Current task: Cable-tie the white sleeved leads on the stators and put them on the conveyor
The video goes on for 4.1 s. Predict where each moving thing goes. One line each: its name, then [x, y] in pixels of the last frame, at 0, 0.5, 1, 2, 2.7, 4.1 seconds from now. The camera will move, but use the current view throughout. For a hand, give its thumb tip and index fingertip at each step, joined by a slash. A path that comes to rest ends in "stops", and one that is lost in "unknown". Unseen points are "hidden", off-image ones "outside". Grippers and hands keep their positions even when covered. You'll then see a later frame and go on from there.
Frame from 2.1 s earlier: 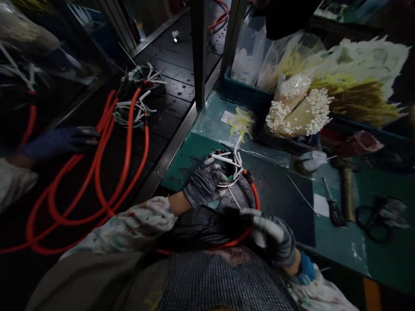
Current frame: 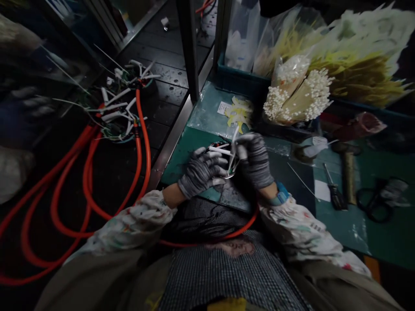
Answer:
stator with white sleeved leads and orange cable: [220, 162] [221, 159] [214, 154] [216, 154] [213, 154] [217, 154]
white cable tie: hidden hidden hidden [237, 173] [218, 154] [219, 165]
left hand: [224, 177]/[223, 173] [205, 169]/[212, 168] [215, 170]/[212, 165] [220, 172]/[214, 165] [216, 171]/[214, 167] [217, 172]/[213, 167]
right hand: [234, 148]/[231, 143] [224, 151]/[216, 138] [273, 110]/[276, 100] [256, 176]/[261, 182] [216, 158]/[216, 159] [222, 167]/[220, 164]

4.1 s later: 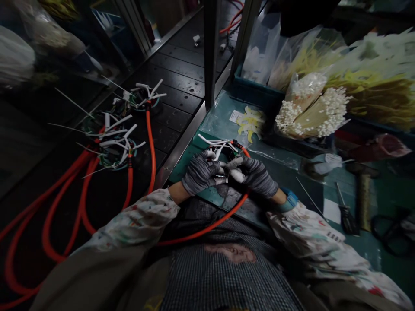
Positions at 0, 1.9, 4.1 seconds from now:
stator with white sleeved leads and orange cable: [225, 160] [220, 158] [250, 169]
small white glue bottle: [328, 164] [326, 164] [264, 182]
white cable tie: [226, 170] hidden [251, 195]
left hand: [223, 177]/[219, 171] [221, 153]/[217, 144] [261, 157]/[258, 151]
right hand: [229, 172]/[227, 169] [318, 164]/[324, 166] [261, 180]/[260, 175]

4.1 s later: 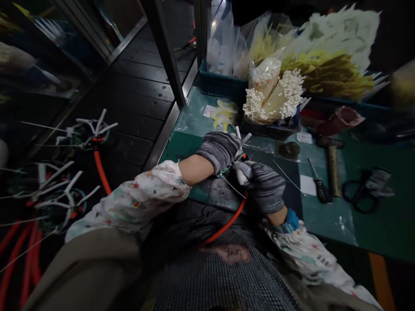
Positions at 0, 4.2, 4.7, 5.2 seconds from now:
small white glue bottle: [243, 170] hidden [269, 161] [266, 158]
grey rag: [378, 182] [378, 182] [383, 174] [349, 162]
left hand: [235, 147]/[233, 142] [263, 159]/[266, 137] [274, 169]/[272, 152] [268, 165]/[269, 151]

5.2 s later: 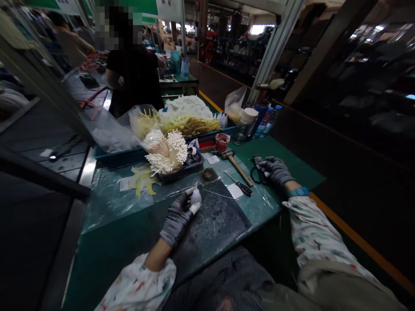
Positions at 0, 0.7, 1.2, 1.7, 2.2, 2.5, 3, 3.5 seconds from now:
small white glue bottle: [196, 196] [191, 192] [190, 192] [189, 193] [194, 201] [195, 200] [202, 206] [200, 203]
grey rag: [239, 166] [194, 181] [190, 182] [191, 179] [189, 184] [192, 180] [197, 187] [253, 151]
left hand: [199, 202]/[196, 188] [195, 199]/[193, 184] [194, 197]/[193, 185] [191, 197]/[192, 185] [191, 193]/[201, 198] [198, 201]/[197, 198] [203, 206]/[205, 210] [209, 210]/[199, 202]

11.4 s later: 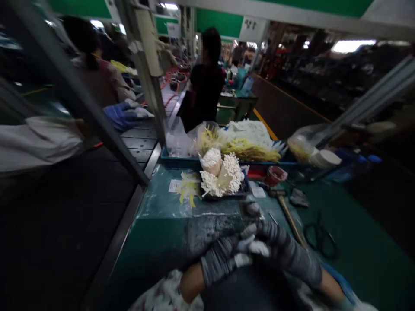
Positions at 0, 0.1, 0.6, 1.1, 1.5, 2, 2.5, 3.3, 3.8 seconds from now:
small white glue bottle: [243, 246] [243, 244] [237, 240] [235, 235] [234, 233] [238, 240] [240, 241] stops
black-handled screwdriver: hidden [292, 244] [294, 244] [288, 241] [290, 243] [268, 260] [265, 240] [254, 279] [256, 255]
left hand: [256, 261]/[261, 234] [254, 256]/[258, 231] [245, 247]/[245, 233] [243, 239]/[240, 224] [244, 239]/[241, 225] [245, 248]/[245, 240] [248, 249]/[249, 241] [248, 250]/[247, 241] [248, 253]/[250, 243]
right hand: [248, 245]/[241, 239] [248, 241]/[241, 237] [274, 208]/[271, 203] [280, 226]/[281, 216] [294, 248]/[284, 230] [272, 262]/[259, 239] [267, 255]/[256, 236] [266, 263]/[252, 246] [266, 258]/[256, 239]

